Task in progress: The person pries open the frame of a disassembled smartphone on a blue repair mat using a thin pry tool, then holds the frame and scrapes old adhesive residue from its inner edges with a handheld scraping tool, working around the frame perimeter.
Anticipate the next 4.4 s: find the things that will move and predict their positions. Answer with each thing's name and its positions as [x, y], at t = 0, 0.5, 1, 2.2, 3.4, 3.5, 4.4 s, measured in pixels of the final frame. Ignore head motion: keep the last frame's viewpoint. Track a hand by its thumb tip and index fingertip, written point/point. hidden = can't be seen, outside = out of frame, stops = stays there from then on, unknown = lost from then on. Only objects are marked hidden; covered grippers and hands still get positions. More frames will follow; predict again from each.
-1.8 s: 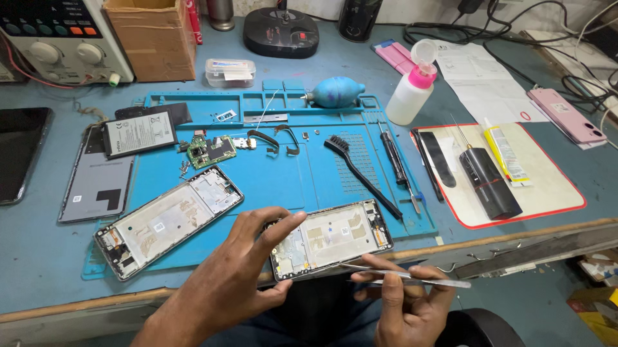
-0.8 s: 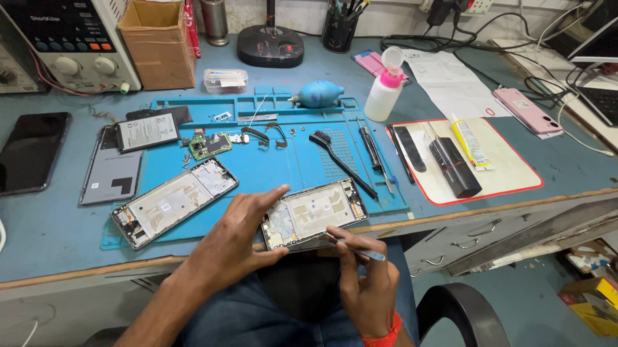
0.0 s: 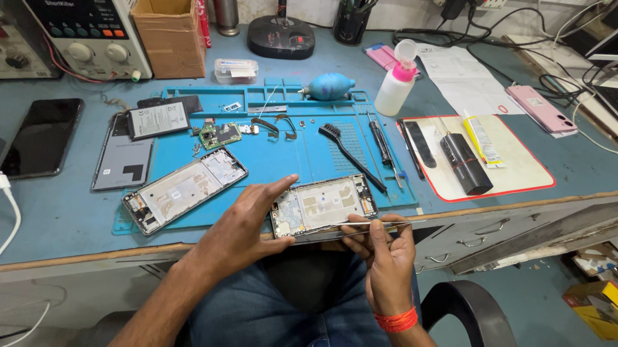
metal tweezers: [362, 224] [362, 223] [362, 224] [355, 169] [361, 173] stops
black glue remover tool with thin metal rod: [465, 163] [465, 163] [465, 163] [465, 163] [385, 273] stops
left hand: [290, 245]/[294, 175] [292, 246]/[294, 174] [291, 243]/[293, 176] [289, 236]/[290, 173] [303, 238]/[293, 172] stops
right hand: [379, 221]/[380, 217] [378, 220]/[381, 216] [378, 223]/[381, 218] [359, 173]/[366, 171] [370, 279]/[373, 258] [376, 280]/[375, 254] [372, 280]/[377, 251]

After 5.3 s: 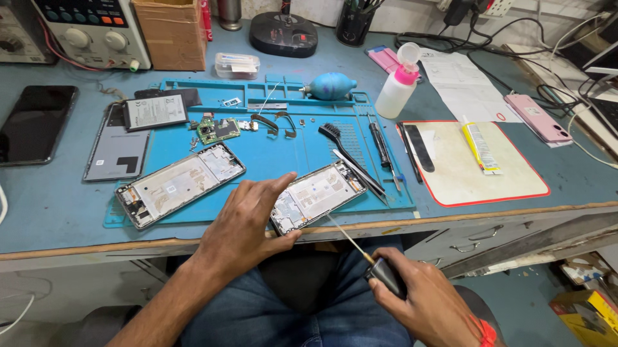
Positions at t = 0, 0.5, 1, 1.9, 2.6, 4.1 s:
black glue remover tool with thin metal rod: [387, 276] [389, 271] [386, 275] [383, 273] [374, 284] [368, 285]
right hand: [369, 282]/[374, 255] [372, 278]/[372, 252] [368, 282]/[375, 255] [364, 279]/[371, 253] [356, 290]/[362, 265] [352, 294]/[354, 263]

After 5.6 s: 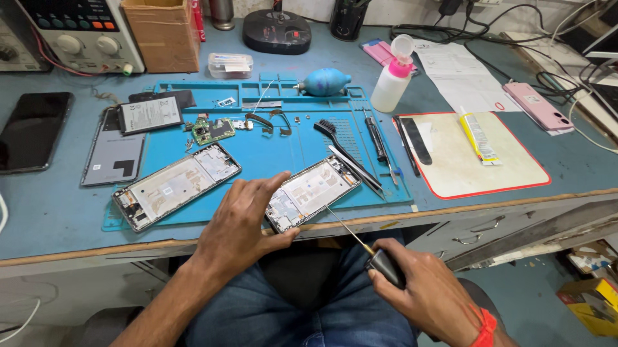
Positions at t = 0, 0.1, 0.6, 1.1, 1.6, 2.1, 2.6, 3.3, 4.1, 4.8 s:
black glue remover tool with thin metal rod: [386, 267] [383, 273] [383, 270] [382, 269] [385, 264] [385, 263] [384, 268] [381, 269] [377, 272] [372, 280]
right hand: [365, 273]/[370, 247] [366, 279]/[371, 255] [367, 275]/[368, 244] [365, 275]/[365, 245] [369, 270]/[371, 246] [367, 270]/[375, 248] [367, 276]/[372, 250] [363, 276]/[368, 250] [362, 282]/[363, 253] [357, 290]/[359, 257]

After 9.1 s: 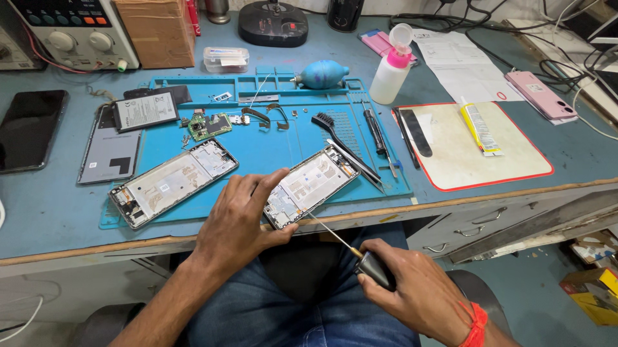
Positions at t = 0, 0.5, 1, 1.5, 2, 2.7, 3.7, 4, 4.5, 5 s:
black glue remover tool with thin metal rod: [376, 269] [377, 269] [378, 269] [383, 264] stops
right hand: [361, 280]/[359, 249] [361, 277]/[361, 245] [365, 276]/[364, 247] [368, 272]/[367, 242] [370, 266]/[371, 238] [369, 265]/[374, 238] [369, 268]/[370, 240] [366, 271]/[371, 244] [367, 268]/[368, 240] [370, 267]/[370, 238]

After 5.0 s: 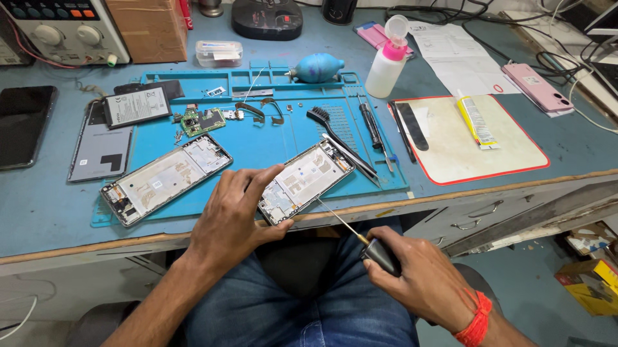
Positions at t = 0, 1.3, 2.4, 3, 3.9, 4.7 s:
black glue remover tool with thin metal rod: [380, 255] [382, 251] [374, 262] [373, 260] [380, 253] [406, 154]
right hand: [367, 262]/[366, 233] [364, 259]/[370, 234] [361, 269]/[361, 240] [358, 269]/[358, 238] [363, 260]/[369, 235] [392, 162]/[409, 142]

